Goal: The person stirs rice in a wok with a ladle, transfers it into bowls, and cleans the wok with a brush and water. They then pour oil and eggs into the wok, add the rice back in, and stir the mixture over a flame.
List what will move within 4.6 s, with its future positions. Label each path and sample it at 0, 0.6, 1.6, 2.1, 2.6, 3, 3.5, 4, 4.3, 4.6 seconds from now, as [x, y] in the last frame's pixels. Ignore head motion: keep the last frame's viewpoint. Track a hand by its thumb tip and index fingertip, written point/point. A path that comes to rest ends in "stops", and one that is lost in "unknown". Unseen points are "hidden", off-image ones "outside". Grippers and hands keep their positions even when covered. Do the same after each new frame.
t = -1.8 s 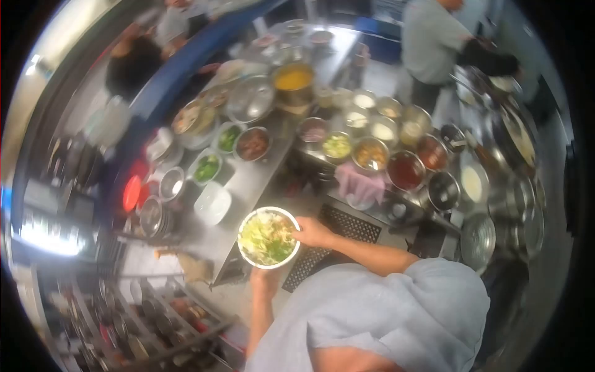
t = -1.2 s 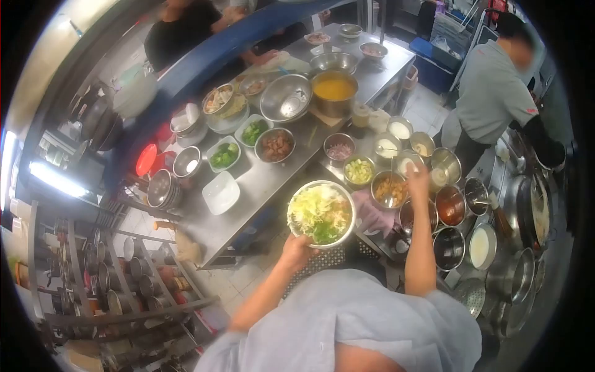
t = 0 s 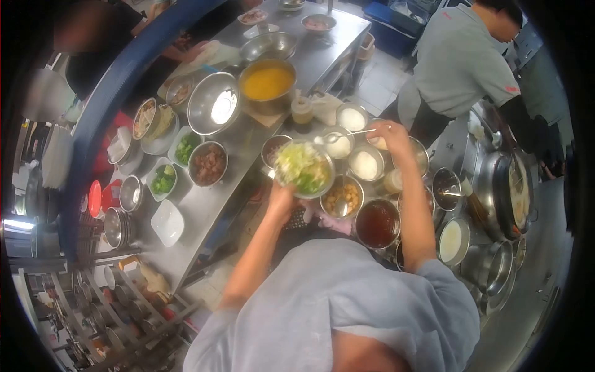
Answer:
steel bowl for rice and chopped vegetables: [304, 169] [300, 187] [342, 155] [288, 189] [285, 176] [295, 177] [307, 153] [275, 169] [293, 156] [200, 224]
small metal seasoning spoon: [346, 134] [388, 134] [393, 123] [374, 123] [355, 123] [357, 116] [351, 127] [342, 141] hidden hidden
left hand: [295, 188]/[291, 175] [288, 212]/[289, 198] [324, 178]/[326, 167] [280, 215]/[280, 199] [279, 203]/[276, 189] [288, 203]/[288, 188] [298, 175]/[298, 167] [272, 190]/[270, 177] [286, 183]/[281, 167] [213, 243]/[197, 232]
right hand: [378, 123]/[371, 126] [401, 128]/[400, 130] [415, 124]/[409, 125] [380, 130]/[378, 130] [378, 121]/[376, 121] [368, 110]/[367, 111] [370, 117]/[368, 121] [363, 131]/[361, 132] [367, 137]/[372, 124] [322, 169]/[317, 162]

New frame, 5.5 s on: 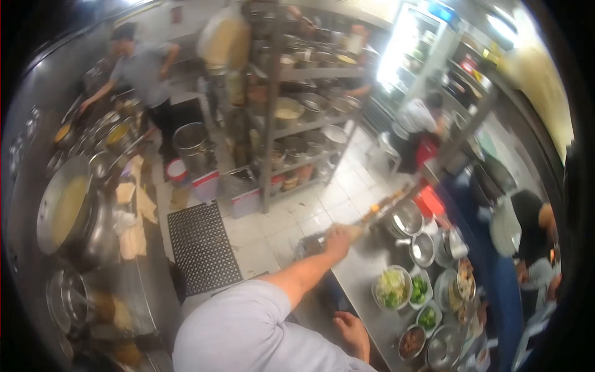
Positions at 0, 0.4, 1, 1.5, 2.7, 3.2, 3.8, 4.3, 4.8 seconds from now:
tan cloth: [346, 233] [271, 262] [193, 298] outside outside stops
bamboo wok brush: [130, 356] [130, 356] [130, 356] [130, 356] [120, 355] outside hidden hidden hidden
left hand: [345, 244]/[342, 232] [261, 265]/[268, 254] [195, 307]/[178, 303] [199, 371]/[180, 360] outside outside outside stops
right hand: [337, 320]/[338, 314] [281, 264]/[277, 258] [197, 290]/[189, 281] outside [149, 355]/[134, 341] outside/[146, 368] unknown

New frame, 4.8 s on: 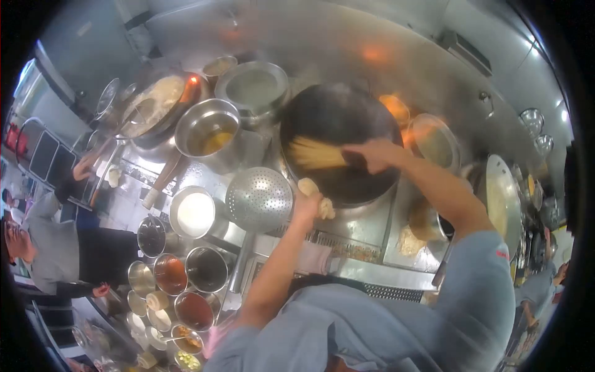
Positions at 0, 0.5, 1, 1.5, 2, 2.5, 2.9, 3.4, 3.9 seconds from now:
tan cloth: [316, 198] [317, 198] [318, 198] [320, 202] [310, 295] [321, 310] [328, 318] outside outside
bamboo wok brush: [327, 155] [351, 172] [364, 191] [388, 233] [388, 246] stops
black wok: [340, 145] [343, 143] [347, 145] [349, 155] [354, 154] stops
long steel ladle: [454, 233] [454, 233] [454, 233] [454, 233] [462, 233] [459, 251] [427, 250] [294, 321] [248, 287]
left hand: [319, 194]/[310, 185] [318, 197]/[309, 186] [318, 192]/[316, 185] [322, 193]/[322, 191] [310, 286]/[318, 282] [352, 290]/[354, 279] [340, 310]/[338, 302] outside/[284, 366] [295, 371]/[293, 366]
right hand: [377, 168]/[351, 151] [384, 190]/[372, 161] [398, 211]/[386, 182] [372, 263]/[393, 247] [437, 259]/[444, 259] [418, 320]/[419, 317] [397, 329]/[397, 324] [319, 345]/[314, 345] [287, 333]/[272, 320]

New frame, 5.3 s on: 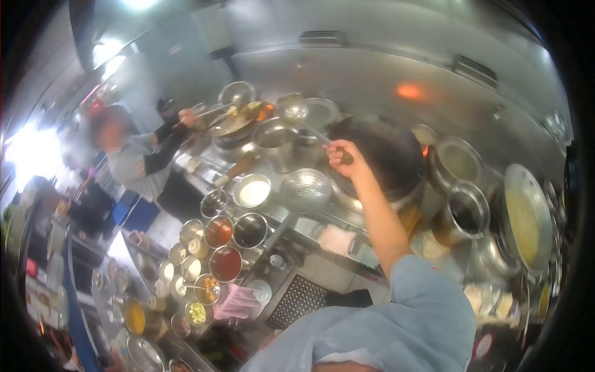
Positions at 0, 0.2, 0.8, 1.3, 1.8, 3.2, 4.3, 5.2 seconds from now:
tan cloth: hidden [275, 337] hidden hidden hidden [323, 328] [301, 353] [267, 367]
long steel ladle: [317, 134] [363, 155] [409, 177] [333, 132] [403, 218] [399, 224] [392, 181] [259, 261]
left hand: [283, 333]/[287, 335] [279, 337]/[282, 339] [275, 361]/[278, 362] [249, 359]/[248, 353] [343, 319]/[350, 309] [308, 307]/[308, 300] [305, 350]/[304, 349] [272, 368]/[263, 364]
right hand: [333, 144]/[326, 146] [371, 173]/[373, 177] [408, 193]/[411, 197] [335, 168]/[335, 161] [397, 260]/[398, 244] [390, 264]/[388, 264] [394, 205]/[394, 205] [283, 289]/[278, 291]

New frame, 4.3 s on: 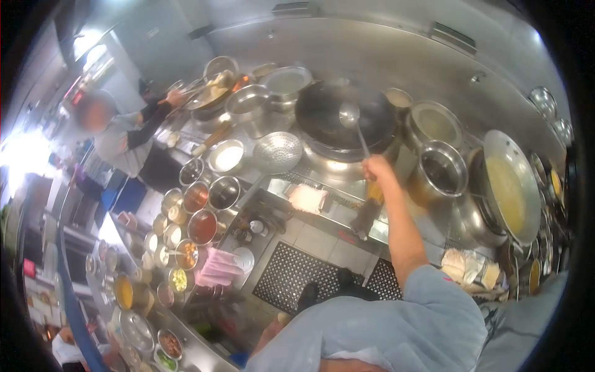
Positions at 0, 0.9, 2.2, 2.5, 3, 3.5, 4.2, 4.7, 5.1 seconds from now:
steel bowl for rice and chopped vegetables: hidden outside outside outside outside outside [170, 232] [280, 187] [277, 177]
tan cloth: [282, 319] [250, 336] outside outside outside outside [184, 263] [273, 228] [263, 212]
long steel ladle: [361, 139] [226, 224] [114, 279] [110, 281] [107, 283] [120, 288] [163, 247] [348, 141] [353, 145]
left hand: [285, 316]/[285, 315] [255, 336]/[246, 333] outside outside outside outside [170, 252]/[171, 249] [267, 205]/[267, 203] [261, 191]/[262, 189]
right hand: [363, 162]/[363, 163] [254, 248]/[248, 249] [120, 272]/[122, 274] [117, 270]/[119, 275] [115, 271]/[117, 276] [128, 282]/[129, 287] [204, 271]/[186, 265] [357, 169]/[353, 164] [354, 168]/[355, 163]

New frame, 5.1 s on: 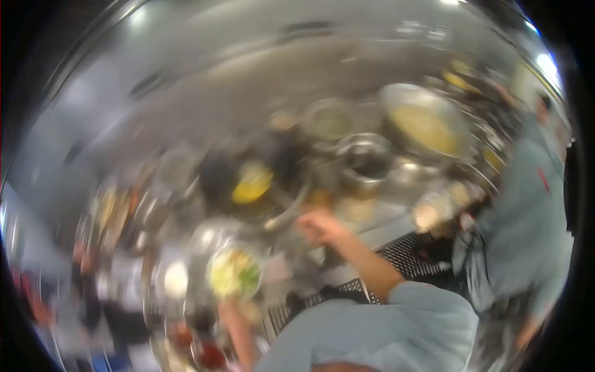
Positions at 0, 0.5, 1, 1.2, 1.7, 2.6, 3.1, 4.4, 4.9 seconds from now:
steel bowl for rice and chopped vegetables: [234, 272] [223, 248] [219, 254] [222, 252] [215, 242] [205, 244] [208, 252] [227, 136] outside
tan cloth: [249, 312] [228, 290] [220, 295] [222, 292] [219, 281] [214, 286] [219, 292] [216, 182] outside
long steel ladle: [284, 200] [270, 198] [262, 198] [266, 207] [263, 193] [268, 184] [262, 209] [292, 206] hidden
left hand: [233, 296]/[231, 293] [213, 272]/[212, 267] [209, 275]/[207, 267] [210, 270]/[206, 262] [206, 264]/[203, 257] [199, 267]/[198, 268] [205, 274]/[203, 273] [218, 163]/[209, 149] outside
right hand: [299, 221]/[296, 214] [279, 239]/[281, 218] [281, 234]/[283, 215] [280, 241]/[283, 220] [276, 230]/[279, 212] [282, 225]/[285, 202] [306, 239]/[291, 215] [309, 253]/[313, 252] outside

